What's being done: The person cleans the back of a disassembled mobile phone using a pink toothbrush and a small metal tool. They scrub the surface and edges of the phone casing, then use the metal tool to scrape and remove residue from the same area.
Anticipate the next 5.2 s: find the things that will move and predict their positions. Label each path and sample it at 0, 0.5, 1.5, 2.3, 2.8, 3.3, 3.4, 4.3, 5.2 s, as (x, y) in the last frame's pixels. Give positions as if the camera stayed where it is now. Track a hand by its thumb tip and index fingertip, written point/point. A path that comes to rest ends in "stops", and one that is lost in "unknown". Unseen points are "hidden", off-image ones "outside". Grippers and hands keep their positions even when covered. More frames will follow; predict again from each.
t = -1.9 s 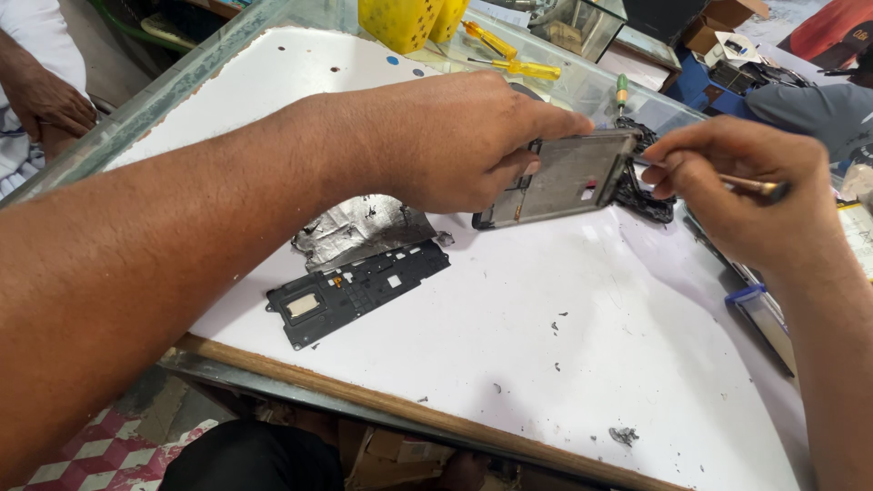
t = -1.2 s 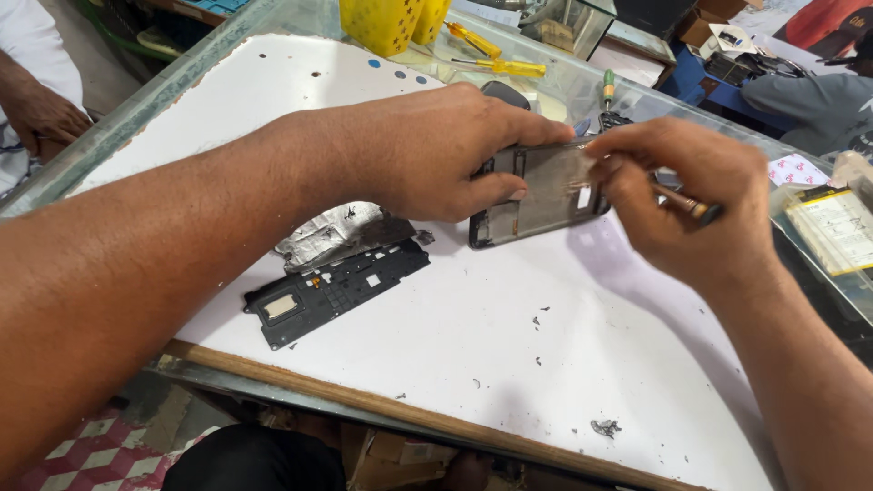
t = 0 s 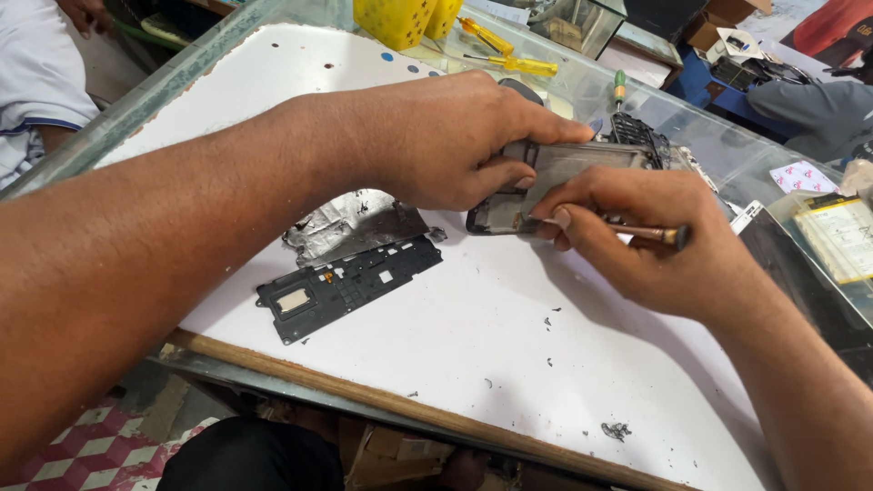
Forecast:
gray phone casing frame: (548, 181) (545, 187) (550, 187) (557, 161) (548, 184) (557, 169) (559, 168) (559, 176) (551, 172)
copper-colored precision screwdriver: (614, 228) (654, 194) (665, 179) (596, 220) (657, 179) (636, 219) (624, 225) (675, 204) (639, 221)
left hand: (528, 180)/(593, 137) (527, 178)/(592, 137) (531, 179)/(592, 131) (540, 152)/(590, 114) (494, 182)/(576, 130) (507, 181)/(588, 107) (513, 181)/(594, 106) (497, 182)/(577, 114) (502, 172)/(585, 117)
right hand: (571, 216)/(554, 217) (597, 163)/(574, 162) (618, 155)/(599, 153) (556, 210)/(533, 212) (608, 148)/(587, 141) (595, 209)/(580, 203) (580, 213)/(553, 216) (629, 179)/(607, 166) (590, 196)/(557, 197)

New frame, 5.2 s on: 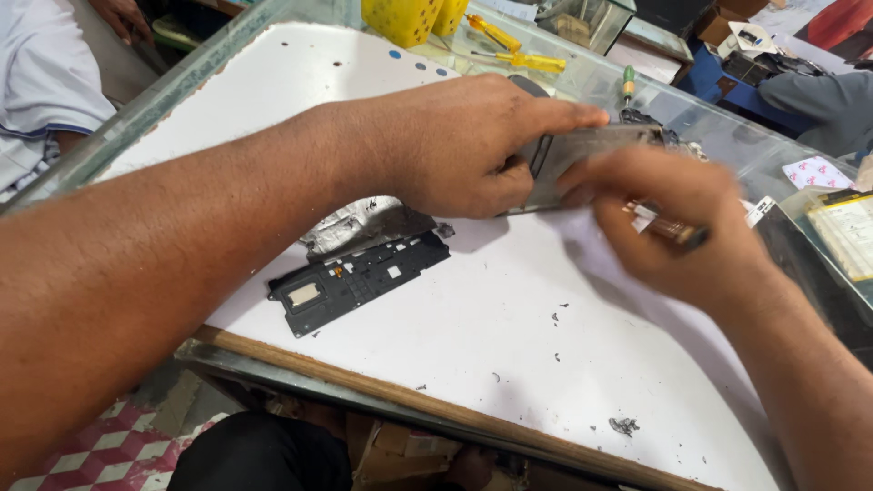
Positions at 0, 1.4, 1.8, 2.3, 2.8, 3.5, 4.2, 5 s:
gray phone casing frame: (559, 169) (569, 161) (563, 160) (565, 159) (566, 173) (558, 176) (556, 175) (563, 192)
copper-colored precision screwdriver: (648, 218) (624, 239) (626, 223) (621, 223) (650, 199) (642, 199) (644, 202) (672, 194)
left hand: (510, 170)/(593, 114) (532, 177)/(605, 111) (511, 173)/(596, 103) (510, 178)/(590, 111) (512, 178)/(593, 106) (515, 177)/(600, 110) (508, 177)/(599, 110) (506, 185)/(598, 126)
right hand: (598, 193)/(565, 194) (582, 193)/(557, 189) (588, 194)/(565, 175) (583, 199)/(565, 179) (617, 175)/(587, 163) (597, 179)/(572, 171) (587, 183)/(568, 175) (613, 177)/(616, 153)

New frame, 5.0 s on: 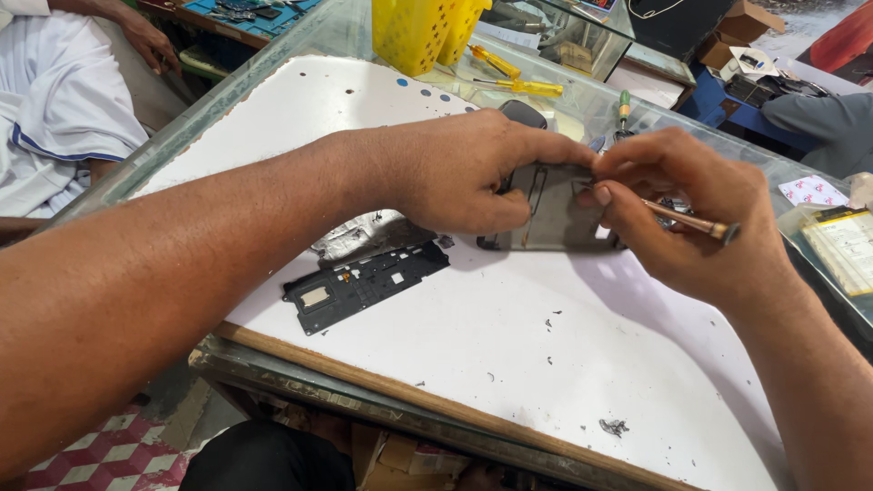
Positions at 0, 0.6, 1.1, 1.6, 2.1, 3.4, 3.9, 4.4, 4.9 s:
gray phone casing frame: (559, 209) (561, 214) (562, 215) (557, 206) (554, 208) (553, 208) (550, 202) (550, 225) (509, 201)
copper-colored precision screwdriver: (660, 210) (672, 211) (691, 208) (621, 245) (621, 244) (621, 218) (605, 200) (597, 198) (611, 196)
left hand: (506, 203)/(591, 148) (505, 206)/(592, 156) (498, 204)/(583, 157) (501, 203)/(598, 152) (504, 208)/(599, 161) (511, 210)/(602, 163) (508, 203)/(599, 155) (514, 217)/(566, 194) (468, 198)/(535, 153)
right hand: (605, 195)/(607, 173) (601, 220)/(609, 217) (605, 206)/(610, 196) (573, 252)/(566, 242) (571, 251)/(572, 239) (576, 237)/(569, 225) (561, 215)/(560, 221) (565, 205)/(563, 225) (584, 213)/(575, 221)

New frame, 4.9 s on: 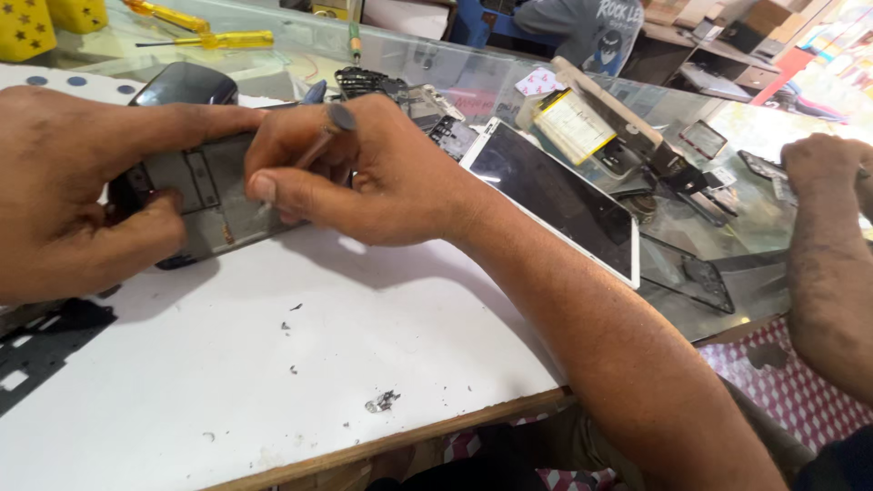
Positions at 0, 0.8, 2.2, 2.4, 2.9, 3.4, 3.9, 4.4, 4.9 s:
gray phone casing frame: (229, 191) (209, 179) (232, 189) (242, 185) (226, 193) (240, 184) (230, 192) (202, 195) (207, 173)
copper-colored precision screwdriver: (303, 162) (333, 179) (402, 117) (398, 116) (337, 167) (410, 114) (386, 150) (285, 214) (289, 223)
left hand: (161, 205)/(241, 124) (137, 206)/(248, 108) (163, 201)/(244, 114) (166, 204)/(244, 115) (185, 208)/(253, 121) (191, 198)/(250, 114) (199, 206)/(258, 115) (190, 233)/(263, 102) (189, 253)/(289, 125)
right hand: (270, 193)/(280, 200) (292, 199)/(280, 191) (367, 135)/(346, 119) (356, 128)/(337, 112) (287, 165)/(247, 147) (368, 123)/(346, 107) (330, 140)/(301, 127) (243, 213)/(197, 186) (257, 229)/(218, 209)

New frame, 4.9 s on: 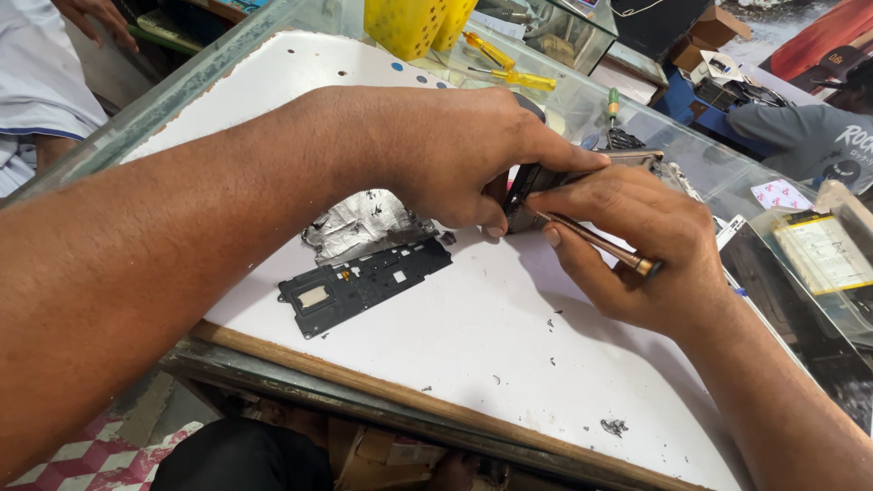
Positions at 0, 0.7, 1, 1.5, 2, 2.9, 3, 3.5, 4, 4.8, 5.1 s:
gray phone casing frame: (557, 181) (568, 181) (573, 186) (572, 179) (612, 157) (624, 156) (624, 156) (624, 156) (624, 156) (624, 156) (651, 197)
copper-colored precision screwdriver: (589, 237) (606, 235) (604, 245) (686, 164) (716, 164) (629, 189) (631, 196) (552, 198) (571, 209) (648, 230) (648, 230)
pink toothbrush: hidden hidden hidden hidden (553, 192) (563, 152) (555, 166) (542, 197) (560, 214) (808, 99) outside
left hand: (493, 233)/(616, 162) (491, 228)/(614, 155) (497, 231)/(616, 158) (501, 187)/(612, 133) (523, 157)/(613, 73) (531, 143)/(512, 129) (527, 157)/(507, 138) (499, 177)/(513, 160) (529, 204)/(530, 169) (543, 202)/(552, 163) (623, 201)/(657, 177)
right hand: (556, 234)/(540, 209) (568, 232)/(554, 213) (566, 240)/(548, 226) (638, 173)/(643, 134) (660, 156)/(661, 133) (592, 190)/(580, 162) (585, 205)/(574, 179) (588, 218)/(578, 184) (586, 233)/(562, 194) (807, 130)/(765, 145) outside/(827, 121)

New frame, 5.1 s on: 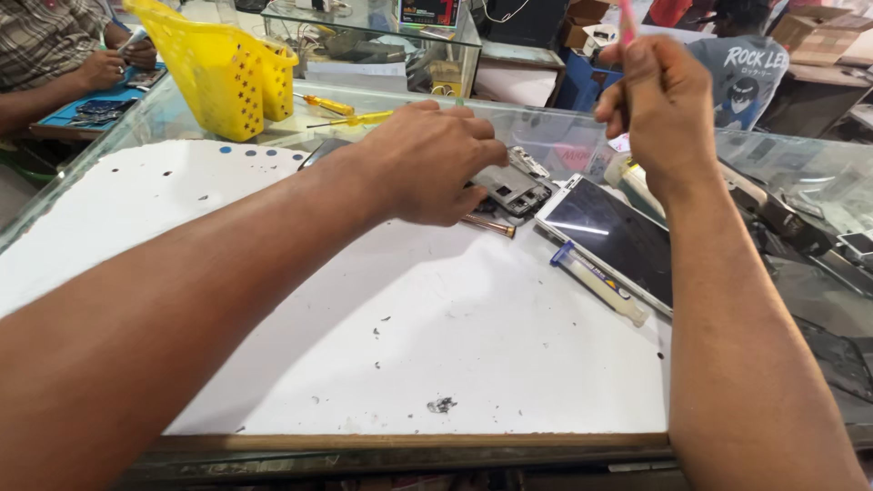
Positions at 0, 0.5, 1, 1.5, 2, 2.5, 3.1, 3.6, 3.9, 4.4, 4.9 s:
gray phone casing frame: (502, 180) (495, 151) (444, 137) (394, 241) (388, 219) (381, 204) (380, 211) (372, 213) (393, 224) stops
pink toothbrush: (628, 34) (596, 51) (561, 64) (450, 157) (418, 229) (401, 228) (408, 233) (424, 155) (434, 146) (390, 186) (359, 196)
left hand: (467, 195)/(494, 162) (456, 144)/(474, 139) (395, 114)/(395, 103) (343, 219)/(360, 182) (328, 203)/(361, 176) (321, 191)/(356, 168) (318, 194)/(356, 168) (316, 201)/(350, 174) (331, 208)/(361, 180) (326, 247)/(353, 177) (337, 251)/(359, 180)
right hand: (636, 39)/(607, 61) (603, 63)/(588, 84) (578, 81)/(561, 91) (497, 164)/(487, 151) (474, 213)/(461, 203) (434, 217)/(422, 201) (456, 221)/(443, 209) (463, 155)/(450, 143) (470, 150)/(465, 137) (430, 174)/(415, 162) (415, 181)/(392, 170)

